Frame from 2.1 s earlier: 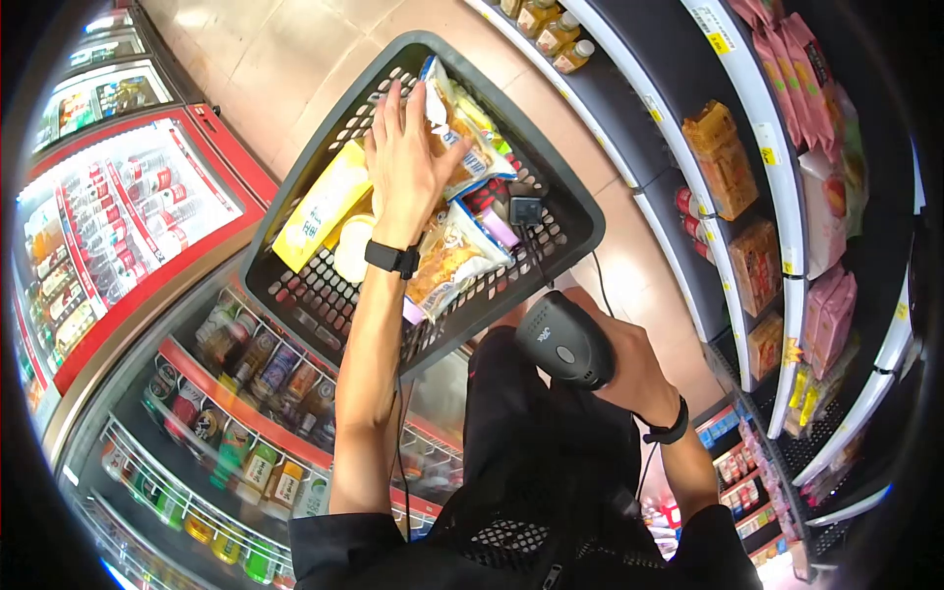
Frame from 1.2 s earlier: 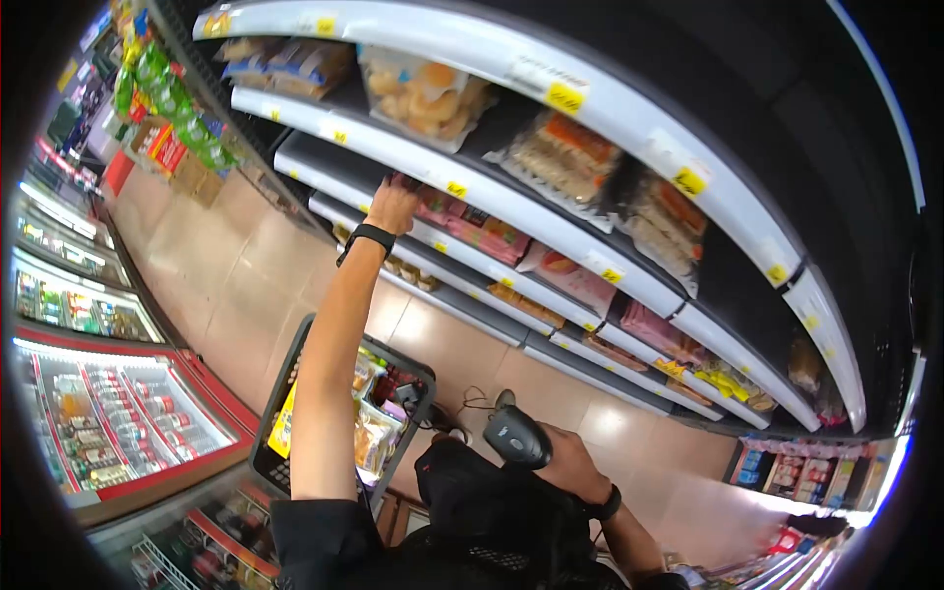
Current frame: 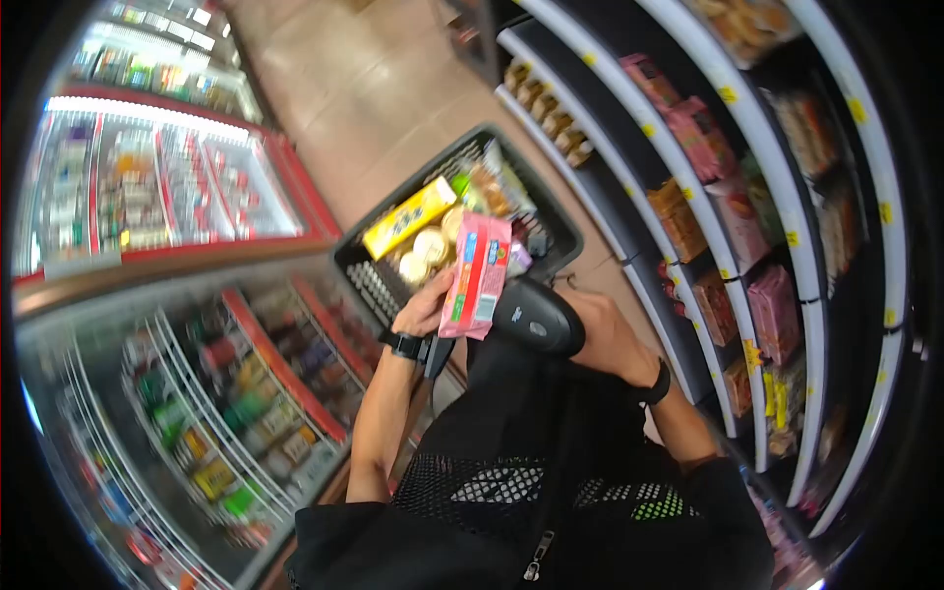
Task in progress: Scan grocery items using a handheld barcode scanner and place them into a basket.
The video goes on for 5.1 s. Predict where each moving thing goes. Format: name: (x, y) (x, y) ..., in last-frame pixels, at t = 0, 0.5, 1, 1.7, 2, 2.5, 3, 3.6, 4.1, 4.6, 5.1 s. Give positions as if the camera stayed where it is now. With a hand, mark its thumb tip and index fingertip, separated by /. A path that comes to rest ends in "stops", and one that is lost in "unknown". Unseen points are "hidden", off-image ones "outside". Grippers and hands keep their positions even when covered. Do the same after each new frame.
black handheld barcode scanner: (537, 317) (506, 341) (610, 317) (662, 318) (706, 325) (715, 308) (556, 340) (522, 318) (523, 314) (583, 309) (697, 377)
pink snack pack: (476, 276) (445, 290) (425, 211) (428, 201) stops
pink snack pack: (705, 136) (705, 136) (705, 136) (705, 136) (703, 154) (701, 177) (466, 309) (383, 239) (393, 226) (372, 243) (372, 243)
left hand: (447, 269)/(480, 261) (425, 295)/(445, 276) (421, 233)/(410, 207) (631, 161)/(644, 125) (696, 145)/(713, 144) (711, 196)/(704, 157) (442, 310)/(465, 285) (376, 261)/(363, 237) (384, 248)/(370, 222) (599, 165)/(621, 137) (682, 143)/(704, 135)
right hand: (551, 336)/(543, 300) (529, 352)/(508, 323) (620, 341)/(615, 302) (665, 339)/(669, 306) (703, 346)/(713, 318) (714, 333)/(721, 302) (580, 347)/(570, 327) (546, 331)/(527, 303) (542, 331)/(534, 301) (588, 337)/(594, 306) (686, 393)/(699, 373)

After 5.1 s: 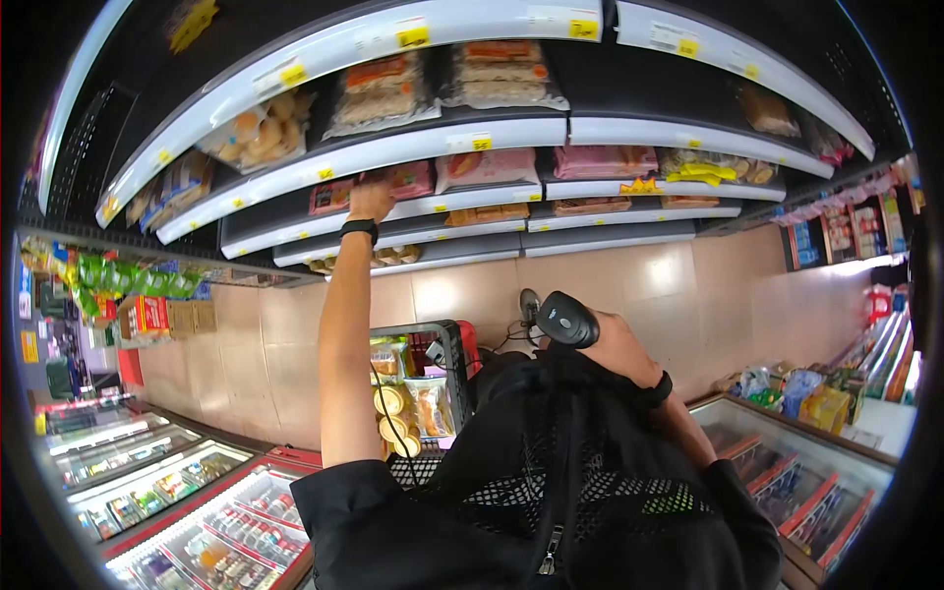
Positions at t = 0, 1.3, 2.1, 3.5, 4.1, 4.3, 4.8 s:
black handheld barcode scanner: (568, 320) (425, 496) (409, 421) (541, 269) (450, 325) (412, 413) (400, 487)
pink snack pack: (401, 180) (412, 478) (352, 410) hidden (354, 413) stops
pink snack pack: hidden (374, 218) (374, 218) (392, 194) (378, 349) (375, 425) (389, 489)
left hand: (391, 196)/(392, 170) (406, 496)/(408, 476) (364, 423)/(336, 415) (404, 178)/(400, 165) (350, 351)/(372, 333) (348, 442)/(366, 413) (378, 498)/(367, 494)
right hand: (572, 342)/(569, 313) (438, 479)/(414, 491) (428, 427)/(405, 415) (553, 287)/(545, 259) (468, 341)/(448, 317) (435, 413)/(402, 405) (413, 480)/(388, 482)

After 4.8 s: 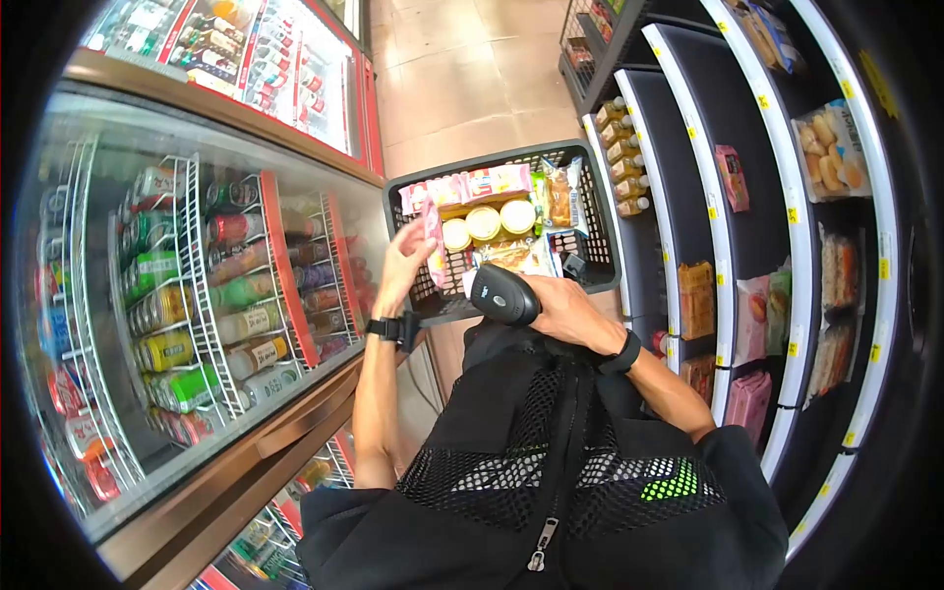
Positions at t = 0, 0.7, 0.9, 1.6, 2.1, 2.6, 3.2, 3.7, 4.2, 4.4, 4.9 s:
black handheld barcode scanner: (503, 295) (557, 292) (558, 290) (683, 332) (702, 414) (718, 383) (576, 313) (556, 296) (607, 303) (609, 311) (659, 369)
pink snack pack: (434, 243) (451, 189) (451, 190) (423, 193) stops
pink snack pack: (732, 177) (732, 177) (732, 177) (732, 177) (721, 170) (760, 289) (518, 265) (473, 192) (532, 176) (536, 179) (559, 201)
left hand: (434, 240)/(424, 218) (442, 204)/(443, 173) (442, 206)/(440, 174) (690, 225)/(714, 210) (730, 197)/(735, 194) (734, 278)/(767, 273) (498, 231)/(510, 218) (477, 214)/(468, 179) (519, 193)/(526, 160) (519, 199)/(529, 158) (630, 238)/(655, 213)
right hand: (522, 312)/(506, 277) (566, 313)/(565, 281) (567, 312)/(565, 277) (675, 350)/(692, 326) (694, 424)/(702, 418) (709, 397)/(719, 385) (585, 333)/(583, 301) (569, 316)/(561, 281) (610, 326)/(614, 293) (608, 333)/(619, 306) (647, 388)/(666, 362)

